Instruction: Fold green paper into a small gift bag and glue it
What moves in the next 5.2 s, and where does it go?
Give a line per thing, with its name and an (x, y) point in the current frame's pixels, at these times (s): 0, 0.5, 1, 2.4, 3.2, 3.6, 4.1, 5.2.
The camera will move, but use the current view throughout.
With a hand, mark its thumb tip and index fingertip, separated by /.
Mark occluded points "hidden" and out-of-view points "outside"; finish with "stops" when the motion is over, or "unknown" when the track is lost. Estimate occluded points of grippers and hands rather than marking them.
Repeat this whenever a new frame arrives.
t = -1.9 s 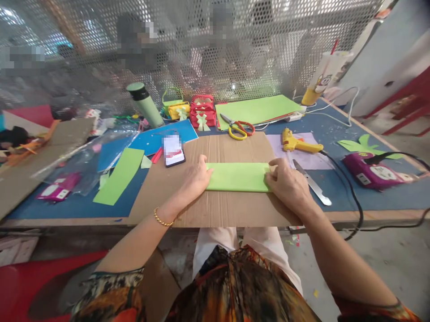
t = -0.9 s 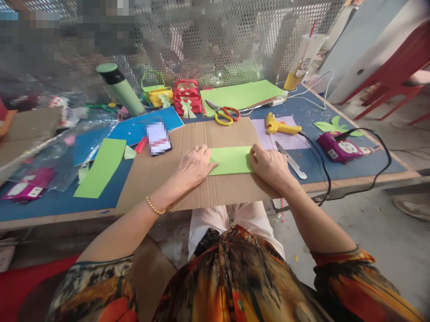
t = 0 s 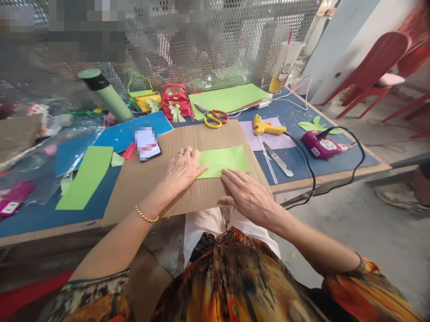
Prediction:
light green creased paper sheet: (219, 162) (218, 163) (220, 163) (215, 164) (215, 164) (214, 164) (214, 164) (210, 163)
left hand: (205, 166)/(195, 157) (204, 166)/(195, 158) (206, 168)/(197, 159) (216, 179)/(209, 185) (185, 185)/(177, 187) (174, 169)/(170, 174) (223, 217)/(218, 178) (223, 213)/(216, 176)
right hand: (219, 200)/(219, 178) (249, 189)/(255, 190) (225, 196)/(218, 171) (226, 195)/(220, 172) (226, 194)/(222, 172) (226, 195)/(219, 171) (229, 193)/(223, 171) (238, 194)/(248, 182)

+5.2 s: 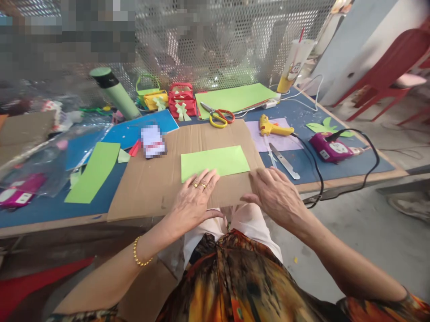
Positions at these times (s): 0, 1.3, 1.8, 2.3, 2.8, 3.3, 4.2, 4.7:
light green creased paper sheet: (214, 163) (215, 163) (215, 163) (214, 163) (212, 163) (216, 162) (218, 162) (216, 173)
left hand: (225, 213)/(219, 176) (220, 215)/(215, 177) (193, 215)/(184, 184) (199, 169)/(195, 159) (198, 169)/(194, 158) (189, 151)/(191, 157) (193, 153)/(200, 150) (187, 199)/(197, 201)
right hand: (241, 195)/(252, 183) (219, 204)/(219, 176) (219, 203)/(217, 177) (223, 191)/(219, 175) (228, 163)/(227, 151) (238, 149)/(236, 153) (240, 159)/(228, 155) (246, 197)/(235, 197)

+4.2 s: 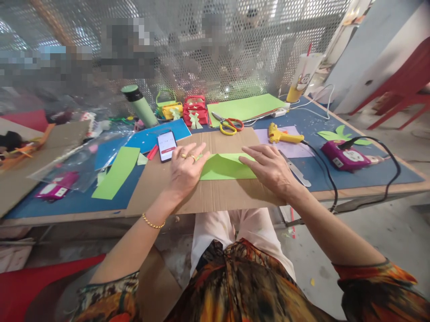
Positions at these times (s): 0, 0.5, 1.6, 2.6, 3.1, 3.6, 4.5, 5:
light green creased paper sheet: (227, 166) (225, 176) (224, 173) (224, 173) (225, 173) (221, 172) stops
left hand: (204, 157)/(211, 155) (197, 200)/(206, 202) (197, 189)/(204, 174) (196, 190)/(195, 166) (194, 190)/(184, 164) (202, 189)/(223, 181) (207, 188)/(221, 182) (207, 188)/(222, 181)
right hand: (248, 164)/(237, 160) (253, 201)/(243, 200) (247, 184)/(242, 174) (248, 183)/(246, 169) (248, 182)/(246, 168) (248, 182)/(245, 165) (229, 208)/(227, 187) (249, 215)/(248, 193)

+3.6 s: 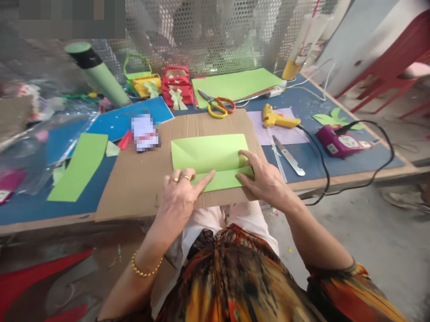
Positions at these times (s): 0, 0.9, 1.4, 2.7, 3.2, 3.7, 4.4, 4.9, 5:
left hand: (190, 184)/(213, 174) (195, 183)/(211, 174) (195, 183)/(213, 174) (213, 218)/(199, 186) (236, 221)/(221, 186) (237, 217)/(225, 183) (224, 219)/(212, 192) (185, 212)/(176, 195) (180, 195)/(177, 194)
right hand: (241, 174)/(237, 154) (221, 206)/(218, 181) (242, 210)/(241, 186) (225, 208)/(216, 186) (224, 208)/(216, 185) (254, 205)/(249, 184) (224, 216)/(220, 188) stops

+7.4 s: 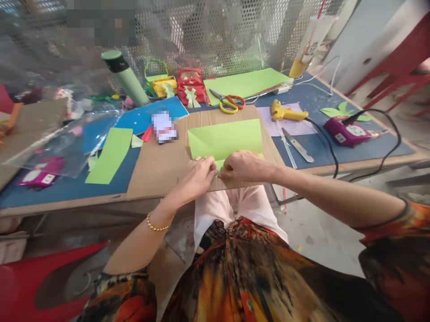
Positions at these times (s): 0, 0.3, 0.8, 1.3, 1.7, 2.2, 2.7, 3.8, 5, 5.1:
left hand: (213, 170)/(215, 174) (213, 171)/(213, 174) (213, 169)/(212, 174) (212, 169)/(212, 173) (213, 170)/(213, 174) (222, 174)/(214, 174) (194, 175)/(189, 174) (231, 164)/(220, 144) (211, 167)/(214, 165) (205, 158)/(207, 162)
right hand: (220, 174)/(231, 178) (224, 176)/(234, 180) (252, 173)/(260, 177) (274, 168)/(288, 173) (245, 169)/(249, 171) (244, 169)/(246, 170) (243, 169)/(245, 170) (242, 127)/(236, 115) (259, 153)/(256, 159) (258, 147)/(254, 149)

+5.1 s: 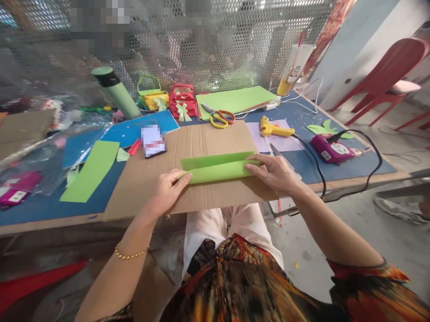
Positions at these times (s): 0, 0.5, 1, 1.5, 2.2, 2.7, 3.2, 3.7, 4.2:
left hand: (192, 175)/(195, 178) (195, 174)/(205, 169) (207, 177)/(202, 167) (205, 176)/(203, 167) (203, 177)/(208, 169) stops
right hand: (246, 164)/(242, 165) (239, 170)/(234, 160) (243, 165)/(236, 159) (243, 166)/(242, 156) (247, 163)/(247, 159) (243, 170)/(247, 174) (243, 171)/(246, 173) (243, 173)/(244, 179) (219, 196)/(216, 169)

